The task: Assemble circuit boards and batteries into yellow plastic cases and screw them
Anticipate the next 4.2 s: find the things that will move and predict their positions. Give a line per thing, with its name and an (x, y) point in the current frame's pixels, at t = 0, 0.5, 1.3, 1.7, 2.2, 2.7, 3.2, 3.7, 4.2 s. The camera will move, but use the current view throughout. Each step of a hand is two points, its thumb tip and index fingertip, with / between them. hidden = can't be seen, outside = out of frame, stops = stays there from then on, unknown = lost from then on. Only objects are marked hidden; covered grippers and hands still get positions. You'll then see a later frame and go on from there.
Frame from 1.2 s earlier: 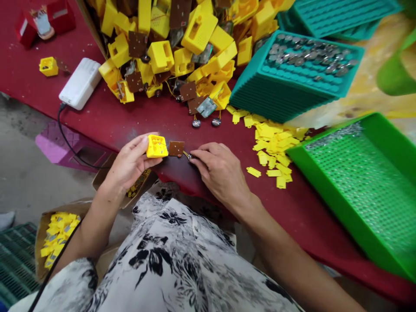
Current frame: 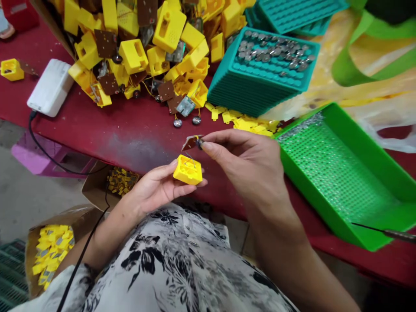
yellow plastic case: (188, 170) (189, 168) (193, 171) (192, 172) (198, 181) (190, 179) (193, 164) (203, 158) (209, 157)
brown circuit board with wired speaker: (191, 142) (199, 151) (202, 156) (197, 157) (206, 166) (194, 168) (212, 161) (221, 149) (227, 150)
left hand: (180, 161)/(193, 162) (189, 163)/(194, 150) (210, 174)/(199, 161) (212, 175)/(197, 159) (220, 185)/(208, 166) (213, 186)/(199, 168) (211, 176)/(207, 156) (224, 165)/(225, 147) (231, 163)/(227, 144)
right hand: (200, 145)/(199, 145) (204, 171)/(200, 172) (208, 173)/(203, 175) (210, 173)/(210, 169) (221, 164)/(215, 164) (204, 168)/(207, 168) (223, 168)/(224, 167) (231, 161)/(232, 157) (238, 153)/(243, 154)

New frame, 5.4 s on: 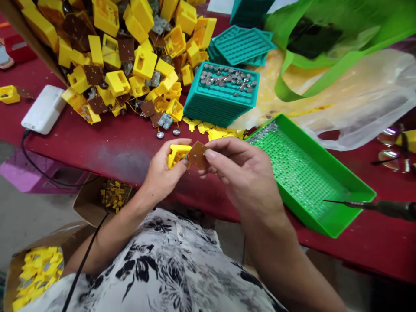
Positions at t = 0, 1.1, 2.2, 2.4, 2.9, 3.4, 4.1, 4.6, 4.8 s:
yellow plastic case: (178, 157) (185, 185) (166, 171) (171, 174) (178, 176) (183, 177) (185, 177) (188, 177) (190, 181)
brown circuit board with wired speaker: (198, 155) (197, 161) (161, 185) (165, 187) (173, 195) (185, 193) (189, 180) (198, 184) (197, 189)
left hand: (190, 161)/(190, 145) (190, 183)/(200, 177) (161, 174)/(177, 160) (166, 167)/(181, 162) (185, 185)/(187, 167) (194, 180)/(194, 165) (205, 192)/(195, 166) (200, 187)/(199, 165) (202, 194)/(205, 171)
right hand: (200, 153)/(202, 153) (194, 167)/(192, 158) (175, 189)/(166, 190) (180, 191)/(168, 193) (187, 201)/(177, 203) (203, 197)/(188, 200) (203, 179)/(197, 187) (213, 185)/(207, 191) (213, 186)/(205, 192)

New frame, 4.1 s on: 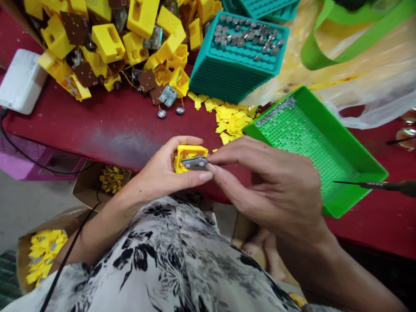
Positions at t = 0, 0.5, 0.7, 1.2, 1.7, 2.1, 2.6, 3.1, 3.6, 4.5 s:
yellow plastic case: (190, 159) (194, 160) (197, 164) (197, 164) (197, 169) (194, 163) stops
brown circuit board with wired speaker: (196, 163) (207, 167) (205, 173) (207, 172) (204, 173) (202, 169) (201, 171) (199, 173) (198, 166) (197, 165)
left hand: (215, 176)/(202, 146) (208, 170)/(207, 145) (211, 178)/(213, 152) (213, 175)/(215, 148) (211, 189)/(219, 155) (208, 180)/(209, 150) (212, 182)/(214, 147) (210, 183)/(213, 144) (211, 176)/(210, 144) (202, 164)/(200, 144)
right hand: (212, 161)/(206, 171) (224, 167)/(217, 174) (224, 168)/(215, 176) (225, 168)/(218, 177) (224, 162)/(212, 174) (220, 159)/(205, 168) (224, 160)/(217, 178) (220, 161)/(211, 180) (206, 158)/(207, 161) (205, 161)/(206, 160)

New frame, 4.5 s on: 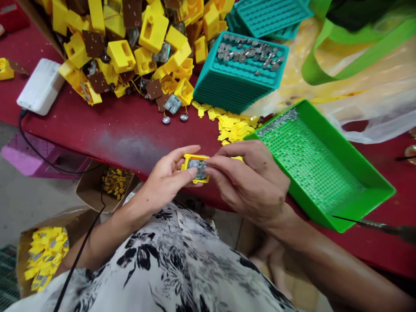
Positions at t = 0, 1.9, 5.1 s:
yellow plastic case: (196, 168) (248, 166) (247, 197)
brown circuit board with wired speaker: (198, 169) (248, 166) (248, 198)
left hand: (202, 168)/(202, 150) (267, 163)/(254, 149) (250, 198)/(261, 190)

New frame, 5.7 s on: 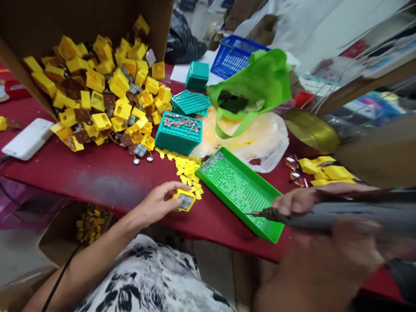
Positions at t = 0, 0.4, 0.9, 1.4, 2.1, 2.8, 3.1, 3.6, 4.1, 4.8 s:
yellow plastic case: (185, 200) (161, 189) (143, 181) (138, 176) (150, 187) (155, 190) (156, 190) (156, 194) (157, 196) (155, 190)
brown circuit board with wired speaker: (185, 201) (157, 186) hidden hidden hidden hidden hidden hidden hidden hidden
grey electric screwdriver: (351, 215) (342, 217) (331, 219) stops
silver button battery: hidden hidden hidden hidden (150, 177) (167, 182) (164, 180) (159, 184) (161, 182) (160, 179)
left hand: (187, 201)/(191, 193) (172, 188)/(167, 178) (148, 179)/(146, 168) (139, 169)/(142, 164) (146, 180)/(155, 181) (153, 184)/(163, 180) (154, 184)/(162, 180) (153, 187)/(163, 186) (153, 189)/(164, 189) (151, 184)/(160, 181)
right hand: (390, 223)/(336, 187) (222, 175)/(223, 158) (189, 131)/(184, 134) (182, 125)/(181, 128) (151, 175)/(150, 180) (164, 182)/(163, 180) (162, 180)/(163, 175) (161, 183)/(159, 187) (162, 182)/(160, 182) (161, 178)/(159, 181)

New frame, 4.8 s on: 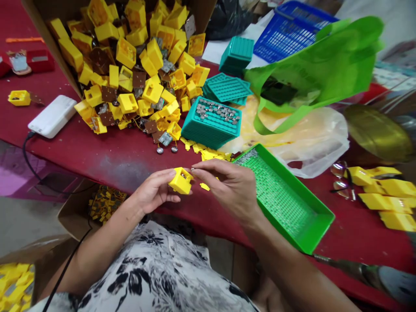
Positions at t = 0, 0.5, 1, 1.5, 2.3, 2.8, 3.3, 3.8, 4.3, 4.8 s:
yellow plastic case: (181, 181) (181, 189) (177, 175) (172, 172) (170, 172) (174, 172) (175, 173) (170, 180) (176, 183) (181, 179)
silver button battery: (190, 171) (185, 170) (179, 169) (173, 166) (170, 166) (169, 169) (169, 172) (169, 175) (177, 179) (181, 175)
silver button battery: hidden hidden hidden hidden (205, 113) (177, 168) (177, 170) (172, 176) (181, 180) (184, 176)
left hand: (178, 175)/(188, 172) (183, 180)/(190, 184) (175, 168)/(186, 165) (171, 164)/(177, 161) (170, 165)/(174, 158) (173, 170)/(177, 159) (175, 172)/(179, 158) (175, 177)/(175, 167) (177, 176)/(180, 170) (184, 174)/(184, 166)
right hand: (192, 169)/(189, 172) (189, 184)/(184, 190) (227, 117)/(222, 119) (202, 112)/(199, 118) (207, 112)/(206, 117) (174, 168)/(177, 171) (177, 171)/(180, 173) (172, 178)/(184, 174) (188, 181)/(187, 185) (219, 182)/(214, 184)

